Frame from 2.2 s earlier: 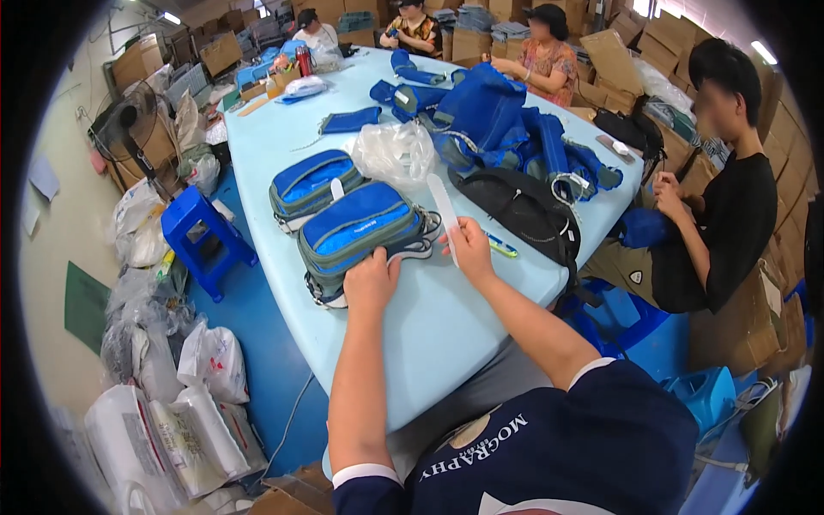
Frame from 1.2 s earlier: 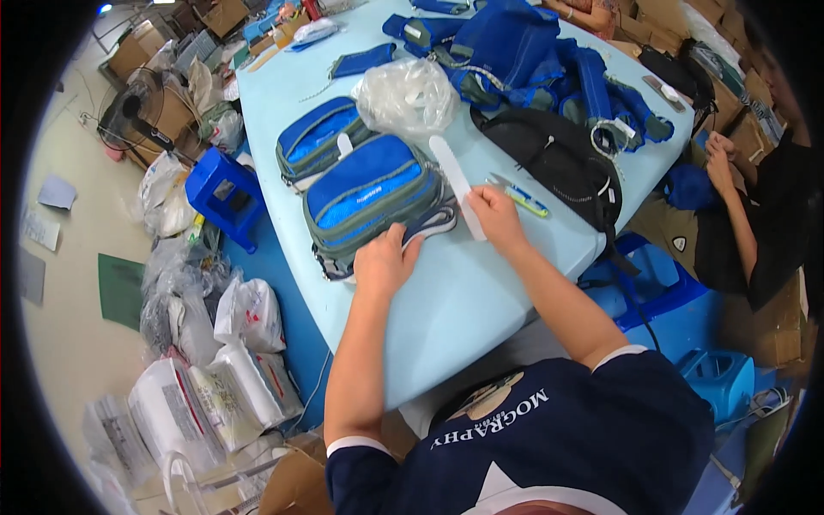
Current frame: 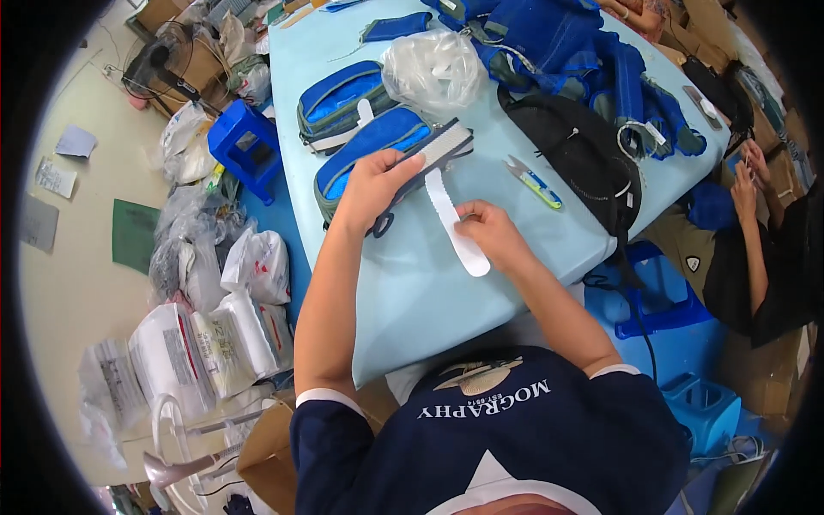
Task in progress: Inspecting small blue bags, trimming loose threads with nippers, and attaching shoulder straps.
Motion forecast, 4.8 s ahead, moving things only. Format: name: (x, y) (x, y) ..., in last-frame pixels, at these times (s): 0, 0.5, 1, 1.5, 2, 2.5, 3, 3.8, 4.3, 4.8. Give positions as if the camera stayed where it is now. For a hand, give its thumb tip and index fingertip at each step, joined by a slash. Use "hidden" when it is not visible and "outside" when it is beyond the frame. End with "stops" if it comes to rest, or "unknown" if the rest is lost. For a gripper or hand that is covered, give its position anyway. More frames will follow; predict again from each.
white paper tie strip: (455, 224) (461, 243) (507, 218) (461, 240) (444, 255) (437, 243) (450, 243) (459, 255) (460, 253) (459, 267)
navy and grey striped shoulder strap: (418, 160) (432, 175) (428, 179) (422, 187) (420, 197) (430, 209) (435, 220) (430, 228) (439, 213) (436, 221)
left hand: (424, 161)/(419, 177) (428, 176)/(424, 190) (431, 180)/(426, 192) (432, 185)/(426, 198) (431, 195)/(425, 199) (423, 205)/(407, 199) (442, 218)/(436, 217) (450, 253)/(452, 241) (450, 249)/(463, 245) (448, 260)/(457, 261)
right hand: (460, 230)/(455, 218) (470, 246)/(465, 239) (491, 239)/(498, 235) (460, 229)/(461, 223) (434, 240)/(426, 224) (431, 223)/(424, 218) (442, 228)/(439, 228) (465, 266)/(477, 262) (474, 267)/(480, 265) (475, 277)/(475, 276)

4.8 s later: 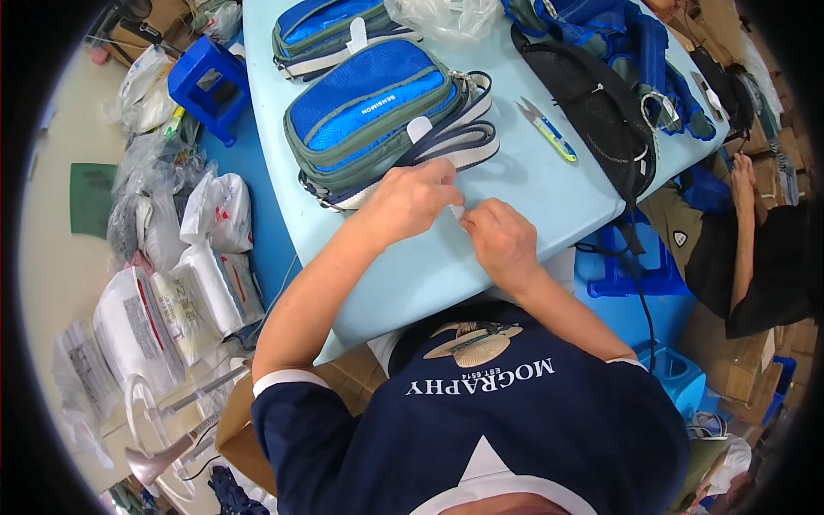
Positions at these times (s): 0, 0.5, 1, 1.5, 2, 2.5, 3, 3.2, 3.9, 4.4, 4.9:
white paper tie strip: (456, 209) (452, 195) (442, 182) (406, 143) (405, 149) (411, 143) (406, 148) (399, 147) (405, 143) (404, 154) (403, 153)
navy and grey striped shoulder strap: (438, 156) (438, 156) (427, 155) (416, 158) (407, 168) (412, 162) (410, 165) (406, 163) (410, 161) (404, 172) (402, 172)
left hand: (444, 200)/(455, 201) (429, 209)/(453, 200) (412, 140)/(402, 115) (402, 132)/(406, 133) (400, 140)/(404, 140) (405, 142)/(407, 139) (404, 150)/(404, 149) (399, 148)/(398, 147) (404, 153)/(404, 143) (399, 145)/(399, 149) (397, 141)/(398, 147)
right hand: (474, 221)/(474, 219) (489, 227)/(468, 220) (468, 218)/(461, 218) (415, 145)/(418, 149) (414, 149)/(416, 158) (417, 142)/(417, 147) (413, 143)/(412, 145) (411, 147)/(410, 144) (410, 144)/(416, 132) (407, 159)/(413, 145) (412, 160)/(418, 151)

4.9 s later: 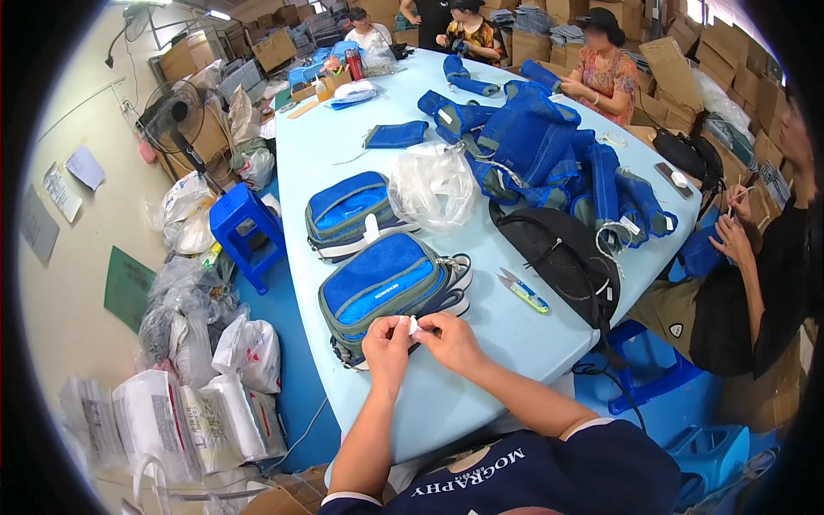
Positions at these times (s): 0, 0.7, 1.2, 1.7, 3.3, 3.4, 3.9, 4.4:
left hand: (407, 319)/(409, 322) (400, 311)/(406, 315) (403, 315)/(408, 317) (405, 323)/(407, 324) (404, 318)/(405, 330) (398, 316)/(401, 327) (398, 318)/(398, 320) (400, 335)/(400, 328)
right hand: (420, 333)/(424, 325) (423, 332)/(427, 326) (425, 330)/(427, 326) (415, 330)/(415, 331) (423, 323)/(420, 317) (421, 329)/(419, 324) (404, 321)/(409, 317) (406, 319)/(404, 317)

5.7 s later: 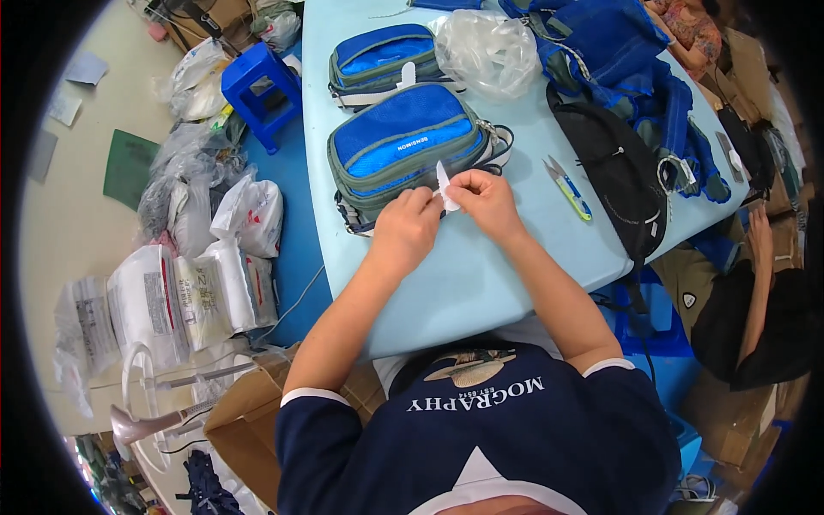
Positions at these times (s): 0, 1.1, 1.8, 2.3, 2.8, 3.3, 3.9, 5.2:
white paper tie strip: (445, 191) (444, 197) (437, 192) (441, 196) (434, 203) (431, 187) (430, 150) (426, 177)
navy and grey striped shoulder strap: (440, 206) (436, 212) (435, 209) (439, 208) (437, 213) (428, 206) (429, 172) (431, 200)
left hand: (437, 212)/(440, 202) (449, 186)/(446, 178) (446, 203)/(432, 204) (452, 203)/(441, 193) (444, 198)/(441, 199) (431, 185)/(431, 185) (419, 182)/(422, 149) (449, 215)/(428, 180)
right hand: (448, 190)/(448, 190) (451, 197)/(449, 193) (450, 200)/(459, 195) (455, 201)/(457, 190) (450, 209)/(453, 200) (448, 192)/(448, 184) (449, 189)/(434, 149) (443, 212)/(444, 173)

